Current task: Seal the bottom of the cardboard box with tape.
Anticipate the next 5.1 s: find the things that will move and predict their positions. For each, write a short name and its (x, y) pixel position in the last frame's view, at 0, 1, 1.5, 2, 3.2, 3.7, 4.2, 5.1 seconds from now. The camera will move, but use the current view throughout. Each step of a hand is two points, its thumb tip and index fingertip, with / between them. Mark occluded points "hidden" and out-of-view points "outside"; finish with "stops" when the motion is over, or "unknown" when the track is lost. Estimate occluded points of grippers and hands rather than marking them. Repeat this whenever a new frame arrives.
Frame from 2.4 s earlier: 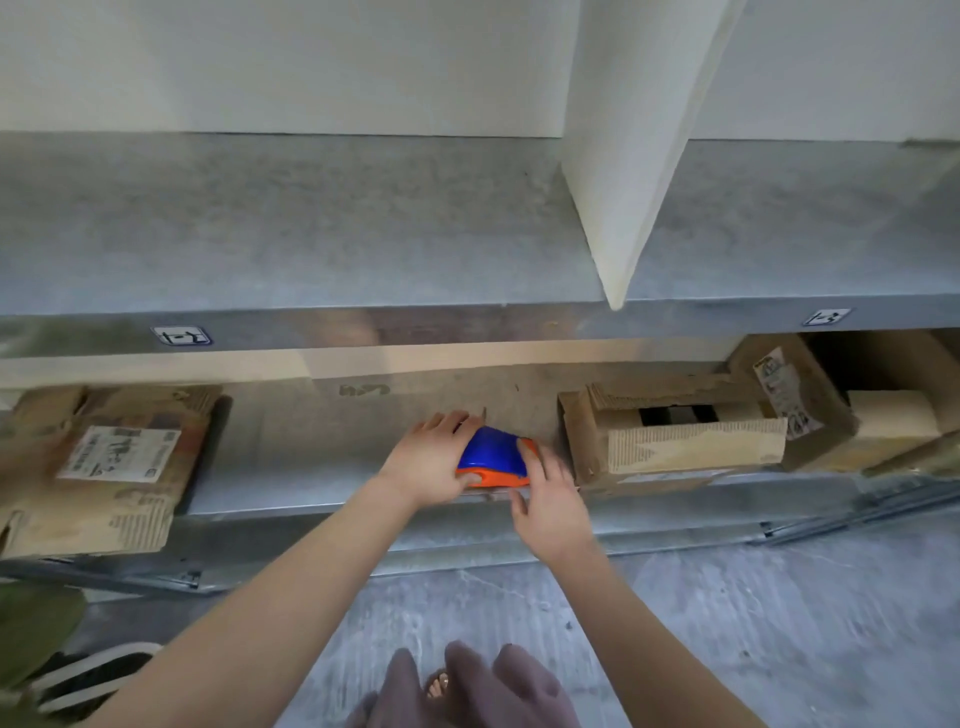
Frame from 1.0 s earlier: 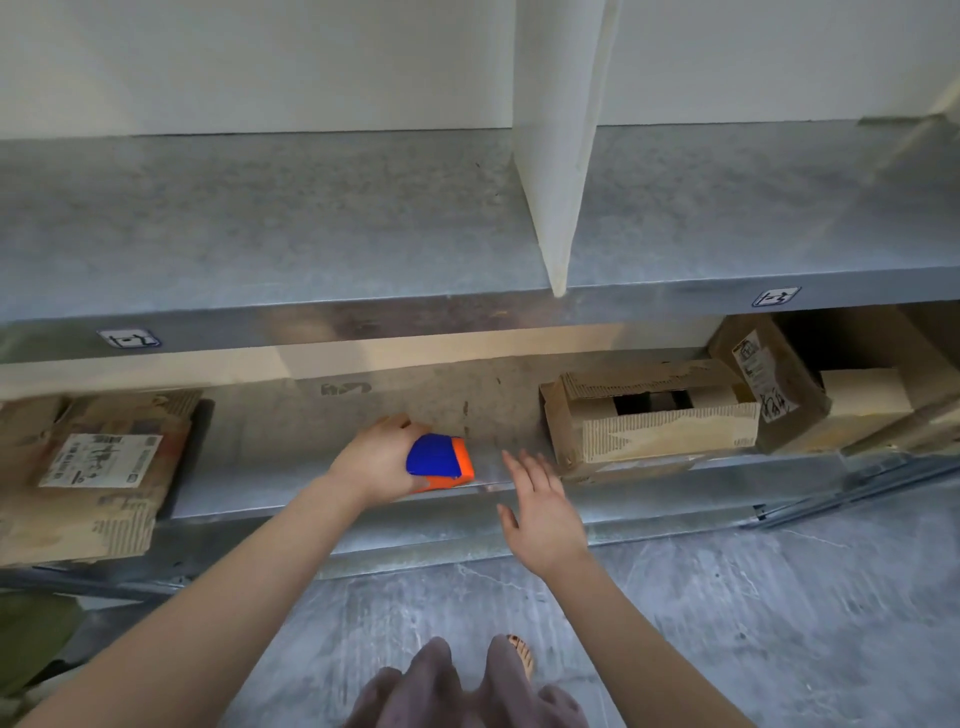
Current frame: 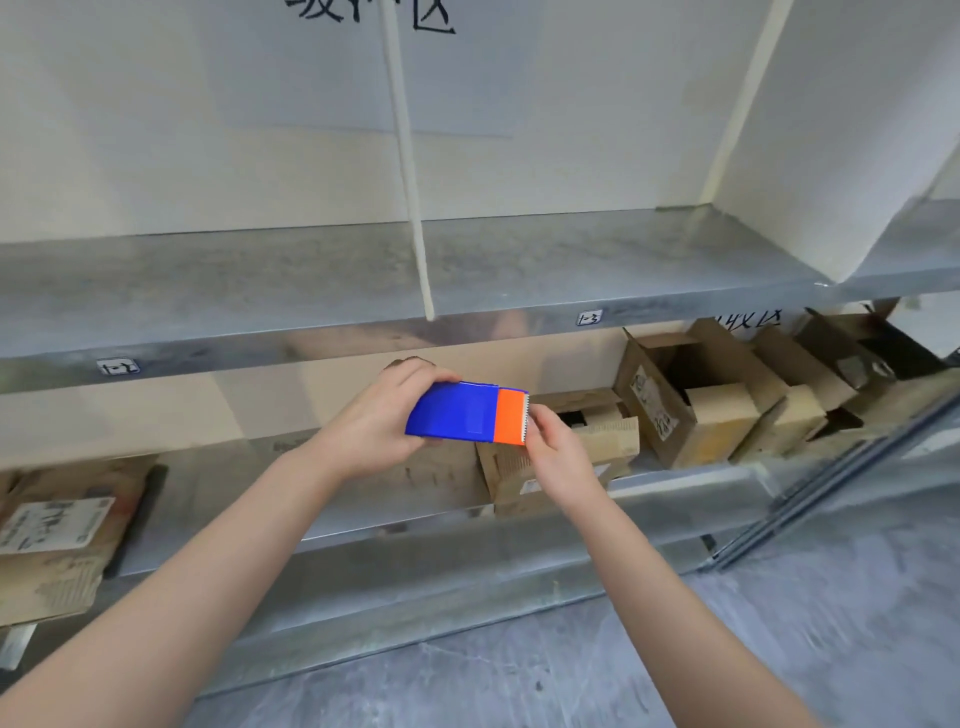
blue and orange tape dispenser: (465, 413) (526, 411) (491, 411) (458, 409) (476, 399) (503, 378) (452, 400) (308, 428)
small cardboard box with white label: (578, 447) (578, 447) (578, 447) (578, 447) (504, 447) (513, 449) (504, 448) (475, 445)
left hand: (437, 432)/(454, 379) (510, 440)/(503, 380) (481, 437)/(470, 384) (447, 430)/(441, 380) (467, 427)/(461, 374) (485, 404)/(485, 349) (441, 428)/(436, 373) (308, 459)/(308, 401)
right hand: (521, 416)/(509, 416) (645, 403)/(637, 409) (601, 411)/(594, 410) (576, 409)/(569, 415) (525, 435)/(528, 399) (525, 436)/(528, 398) (522, 447)/(519, 397) (517, 446)/(517, 401)

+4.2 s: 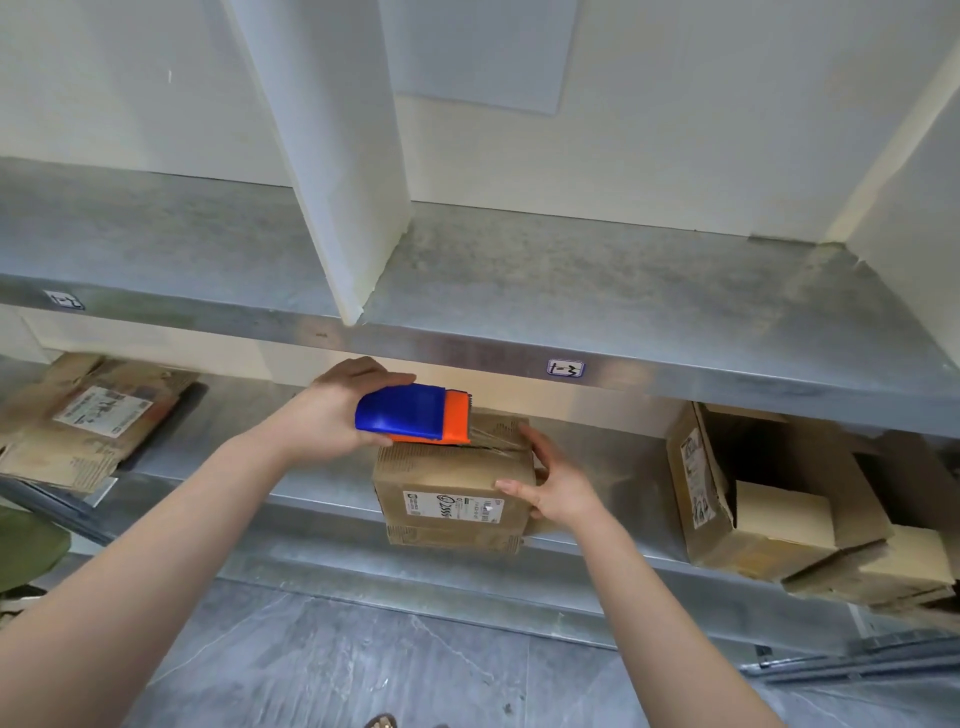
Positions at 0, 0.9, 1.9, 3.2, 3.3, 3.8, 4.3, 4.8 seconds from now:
blue and orange tape dispenser: (411, 413) (267, 398) (299, 427) (290, 444) (269, 441) stops
small cardboard box with white label: (456, 483) (451, 471) (421, 461) (409, 457) (412, 459) (416, 455) (406, 459) (415, 473)
left hand: (395, 438)/(411, 376) (261, 428)/(282, 369) (297, 447)/(320, 414) (291, 456)/(317, 413) (298, 443)/(327, 406) (403, 462)/(419, 437) (357, 451)/(351, 408) (369, 466)/(349, 426)
right hand: (492, 484)/(517, 425) (490, 481)/(516, 427) (455, 476)/(485, 423) (432, 469)/(478, 420) (439, 470)/(480, 425) (433, 463)/(453, 430) (435, 468)/(460, 426) (437, 487)/(470, 435)

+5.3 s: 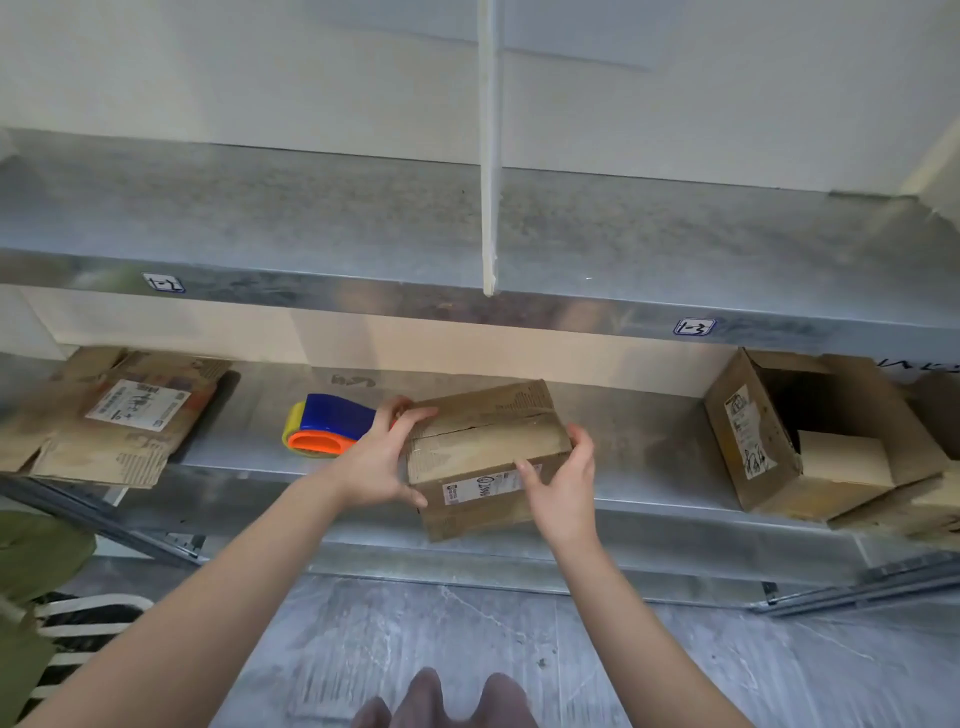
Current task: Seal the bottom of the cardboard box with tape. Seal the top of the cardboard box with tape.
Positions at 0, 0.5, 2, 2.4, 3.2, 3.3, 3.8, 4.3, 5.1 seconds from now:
blue and orange tape dispenser: (333, 425) (333, 425) (341, 431) (346, 428) (353, 433) (354, 434) (340, 428) (305, 398) (463, 401)
small cardboard box with white label: (486, 456) (491, 421) (474, 442) stops
left hand: (432, 507)/(437, 408) (474, 490)/(453, 420) (323, 458)/(326, 412) (301, 448)/(309, 413) (322, 440)/(336, 407) (322, 441)/(338, 405) (304, 439)/(321, 398) (233, 396)/(271, 359) (412, 451)/(435, 372)
right hand: (522, 461)/(569, 427) (473, 469)/(520, 409) (344, 454)/(354, 412) (344, 456)/(362, 417) (388, 460)/(408, 423) (401, 460)/(411, 422) (407, 478)/(414, 431) (369, 418)/(375, 408) (481, 428)/(469, 419)

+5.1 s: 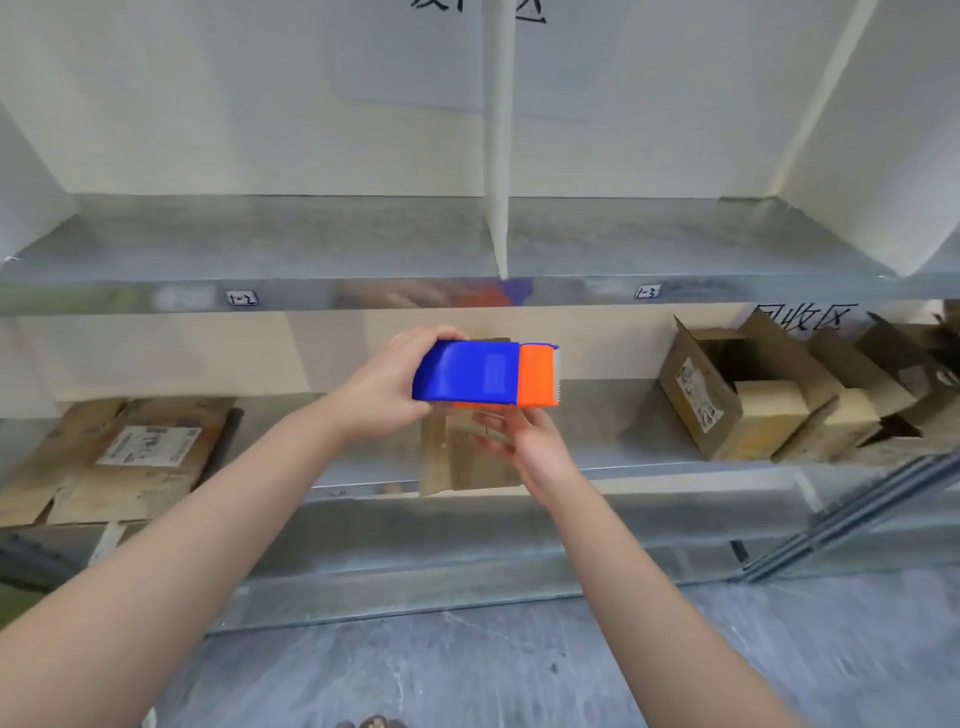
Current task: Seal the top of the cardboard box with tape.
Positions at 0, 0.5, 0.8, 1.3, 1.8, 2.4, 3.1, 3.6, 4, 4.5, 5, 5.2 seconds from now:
blue and orange tape dispenser: (485, 374) (534, 382) (521, 378) (505, 382) (491, 384) (482, 396) (462, 390) (487, 371) (487, 370) (456, 392) (410, 406) (402, 405)
left hand: (460, 404)/(469, 344) (511, 419)/(515, 352) (500, 414)/(502, 349) (486, 415)/(486, 352) (469, 417)/(477, 351) (461, 427)/(471, 360) (444, 424)/(450, 359) (467, 407)/(473, 338) (468, 405)/(475, 336) (438, 421)/(445, 354) (395, 430)/(405, 364) (388, 437)/(397, 365)
right hand: (499, 396)/(488, 392) (523, 436)/(530, 421) (511, 427)/(523, 425) (513, 432)/(514, 428) (531, 403)/(541, 406) (499, 429)/(502, 411) (533, 438)/(533, 406) (504, 419)/(511, 424) (506, 411)/(508, 419) (536, 412)/(539, 413) (552, 415)/(555, 428) (563, 419)/(566, 430)

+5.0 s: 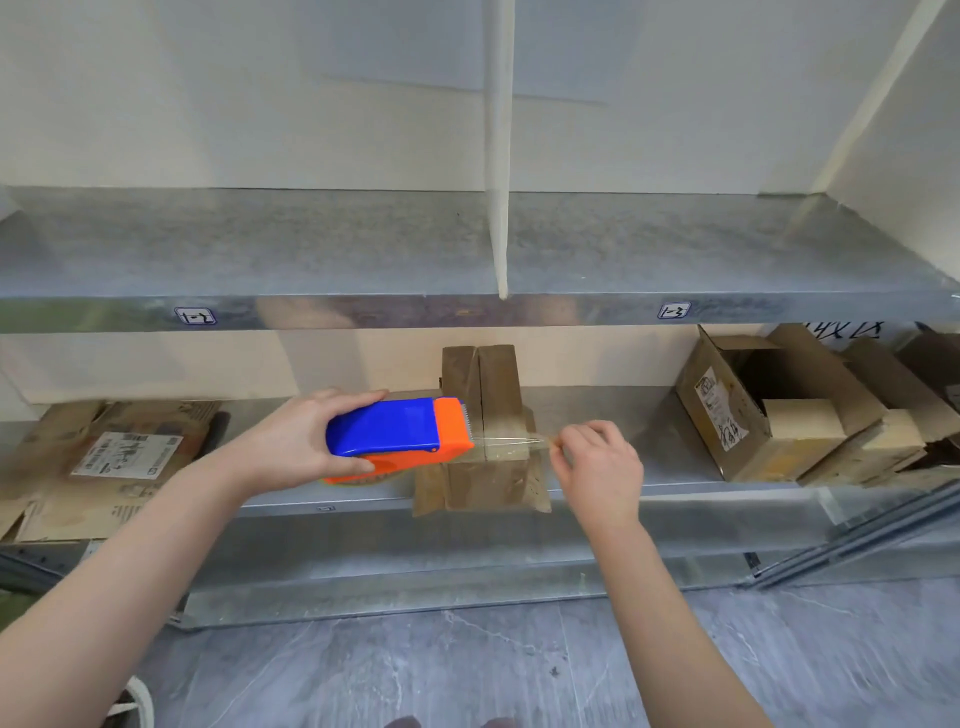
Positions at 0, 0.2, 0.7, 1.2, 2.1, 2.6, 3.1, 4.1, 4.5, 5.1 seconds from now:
blue and orange tape dispenser: (396, 434) (387, 431) (397, 458) (400, 452) (408, 455) (416, 461) (407, 464) (365, 477) (389, 470) (386, 460)
left hand: (378, 463)/(392, 384) (370, 469)/(383, 385) (382, 481)/(389, 408) (385, 477)/(388, 404) (388, 482)/(391, 408) (399, 488)/(398, 414) (387, 496)/(389, 427) (340, 516)/(370, 436) (404, 493)/(399, 436) (398, 488)/(403, 434)
right hand: (557, 441)/(560, 455) (570, 445)/(572, 458) (543, 501)/(545, 486) (527, 456)/(523, 452) (574, 471)/(573, 472) (545, 476)/(536, 461) (513, 457)/(521, 424) (506, 453)/(514, 419) stops

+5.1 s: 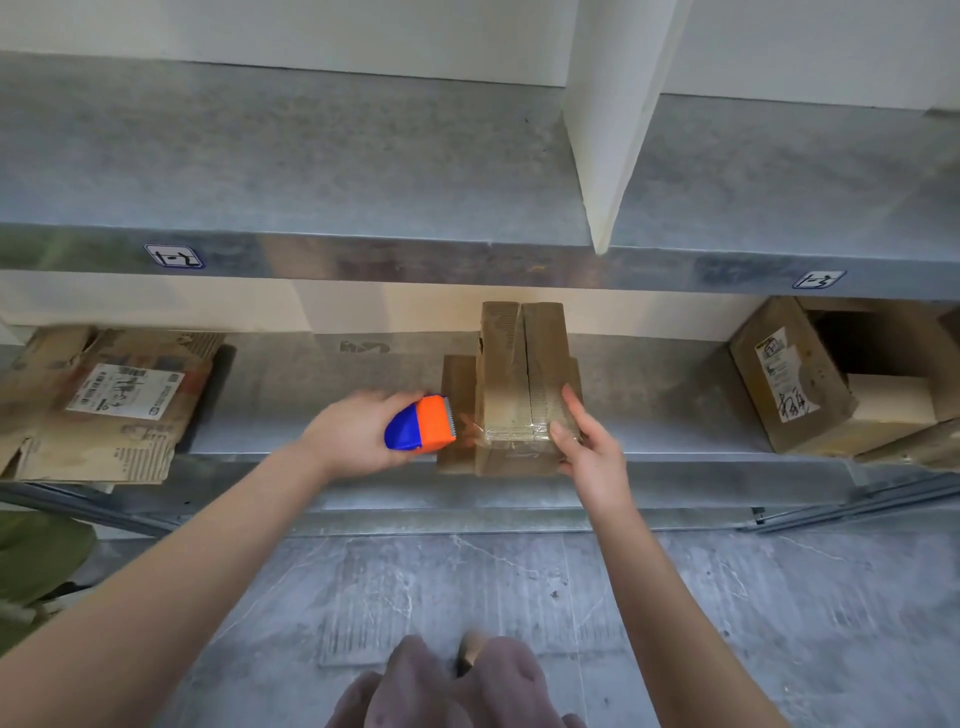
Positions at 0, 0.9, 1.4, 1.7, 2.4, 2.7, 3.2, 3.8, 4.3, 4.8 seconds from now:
blue and orange tape dispenser: (415, 426) (404, 449) (414, 454) (396, 445) (400, 431) (394, 434) (383, 420) (363, 405) stops
left hand: (426, 454)/(432, 390) (415, 478)/(413, 417) (418, 491)/(429, 428) (392, 459)/(399, 439) (407, 417)/(434, 391) (406, 424)/(427, 395) (386, 404)/(406, 384) (482, 433)/(483, 386) (516, 465)/(497, 394) (508, 439)/(498, 385)
right hand: (547, 420)/(563, 381) (547, 422)/(562, 383) (548, 421)/(564, 384) (545, 428)/(566, 384) (542, 427)/(567, 382) (540, 425)/(567, 381) (544, 425)/(571, 381) (541, 431)/(566, 391) (550, 439)/(564, 395) (539, 449)/(569, 397)

